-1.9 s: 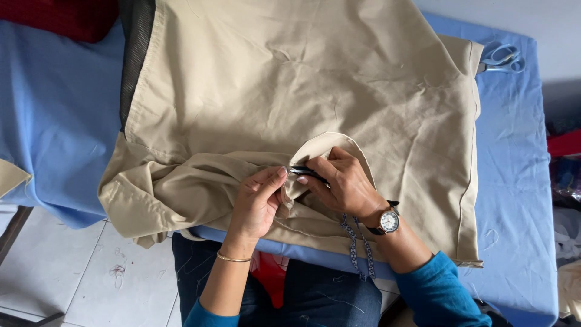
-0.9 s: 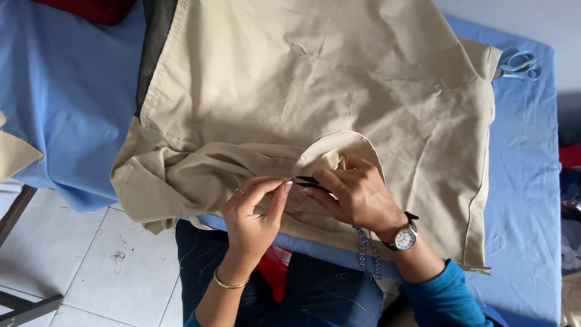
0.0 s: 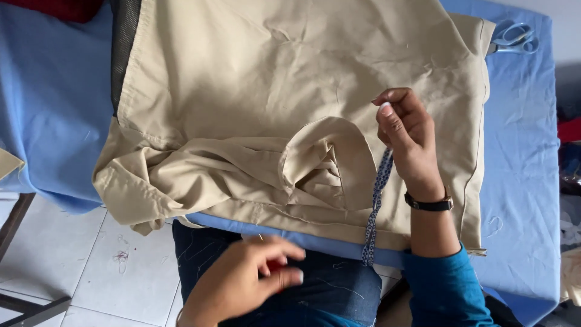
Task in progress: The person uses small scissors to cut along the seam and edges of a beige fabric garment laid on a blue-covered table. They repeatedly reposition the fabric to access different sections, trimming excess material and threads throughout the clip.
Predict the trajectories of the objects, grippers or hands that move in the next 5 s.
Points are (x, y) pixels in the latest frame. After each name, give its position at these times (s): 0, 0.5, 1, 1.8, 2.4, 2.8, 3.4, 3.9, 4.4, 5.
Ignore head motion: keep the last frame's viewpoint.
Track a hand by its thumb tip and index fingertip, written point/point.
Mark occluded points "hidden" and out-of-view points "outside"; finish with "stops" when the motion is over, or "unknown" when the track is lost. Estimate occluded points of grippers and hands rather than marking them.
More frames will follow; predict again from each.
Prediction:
beige shirt: (293, 111) (292, 110) (286, 109) (281, 109) (280, 109) (282, 109) (283, 110) (285, 111) (280, 115) (281, 118)
small black thread snips with patterned strap: (389, 116) (321, 178) (305, 219) (292, 212) (297, 210) (309, 201) (329, 181) (351, 166) (365, 204) (366, 217)
left hand: (301, 279)/(304, 258) (276, 167)/(278, 175) (256, 163)/(261, 167) (262, 168)/(264, 170) (263, 171)/(265, 172) (264, 171)/(265, 171) (265, 173)/(260, 167) (309, 222)/(309, 221) (321, 205)/(320, 193) (316, 202)/(308, 207)
right hand: (384, 107)/(380, 104) (298, 189)/(295, 169) (284, 212)/(281, 209) (277, 205)/(275, 193) (268, 198)/(287, 203) (277, 191)/(298, 200) (303, 183)/(291, 179) (334, 172)/(326, 166) (345, 201)/(369, 211) (341, 211)/(370, 198)

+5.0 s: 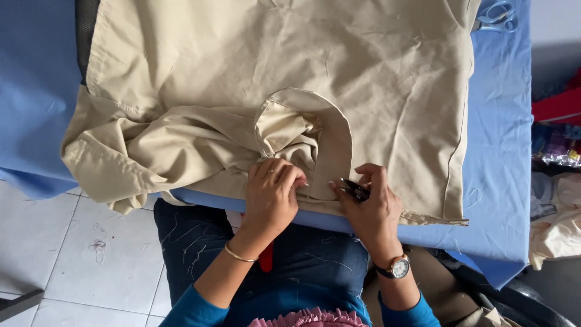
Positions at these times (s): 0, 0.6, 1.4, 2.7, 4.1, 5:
beige shirt: (271, 88) (277, 92) (279, 92) (282, 94) (280, 99) (277, 98)
small black thread snips with patterned strap: (357, 190) (326, 190) (327, 192) (341, 190) (348, 201) (357, 194)
left hand: (307, 176)/(299, 182) (314, 178)/(306, 182) (315, 174)/(306, 181) (314, 187)/(310, 190) (314, 195)/(309, 189) (313, 200)/(307, 187)
right hand: (332, 185)/(361, 172) (323, 198)/(333, 197) (325, 200)/(332, 200) (333, 196)/(339, 192) (336, 208)/(347, 204) (332, 189)/(333, 211)

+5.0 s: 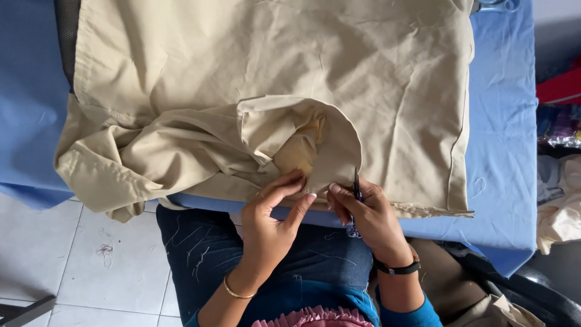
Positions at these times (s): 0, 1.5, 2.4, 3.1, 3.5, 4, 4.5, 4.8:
beige shirt: (270, 94) (268, 98) (277, 99) (278, 99) stops
small black thread snips with patterned strap: (357, 189) (328, 194) (320, 203) (320, 204) stops
left hand: (313, 198)/(305, 185) (300, 197)/(300, 197) (300, 197)/(301, 196) (300, 202)/(299, 201) (297, 202)/(299, 203) (293, 201)/(292, 204) stops
right hand: (332, 185)/(334, 207) (323, 204)/(338, 200) (319, 209)/(335, 213) (318, 212)/(334, 212) (317, 213)/(333, 217) stops

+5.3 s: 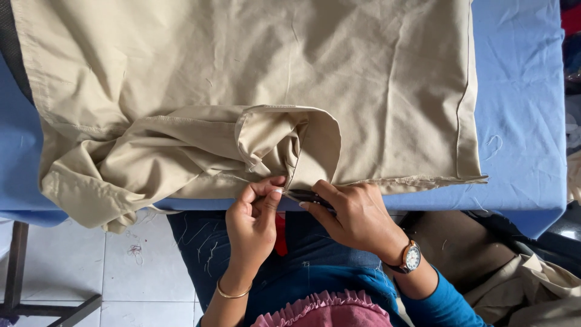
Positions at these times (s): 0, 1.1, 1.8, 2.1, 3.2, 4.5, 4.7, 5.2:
beige shirt: (252, 88) (253, 89) (252, 89) (252, 88) (242, 82) (236, 82) stops
small black thread snips with patterned strap: (308, 196) (305, 198) (304, 199) (340, 187) (347, 167) (301, 166) (302, 174) (299, 169)
left hand: (277, 193)/(279, 195) (275, 194)/(278, 199) (275, 189)/(278, 197) (228, 204)/(245, 225) (281, 174)/(280, 185) (270, 174)/(268, 167) (270, 176)/(267, 172) (273, 176)/(272, 173)
right hand: (306, 205)/(326, 203) (301, 208)/(323, 204) (302, 206)/(315, 206) (328, 199)/(333, 197) (305, 175)/(333, 178) (291, 177)/(296, 159) (289, 189)/(298, 169) (287, 180)/(292, 160)

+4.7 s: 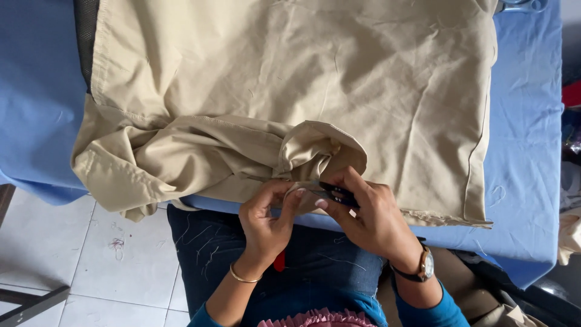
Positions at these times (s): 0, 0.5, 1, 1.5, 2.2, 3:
left hand: (299, 189)/(297, 185) (303, 190)/(302, 187) (305, 191)/(303, 189) (306, 193)/(305, 191) (307, 193)/(306, 191) (311, 196)/(308, 191)
right hand: (318, 204)/(328, 186) (315, 195)/(322, 177) (314, 193)/(321, 180) (314, 192)/(318, 182) (314, 196)/(319, 183) (321, 192)/(334, 184)

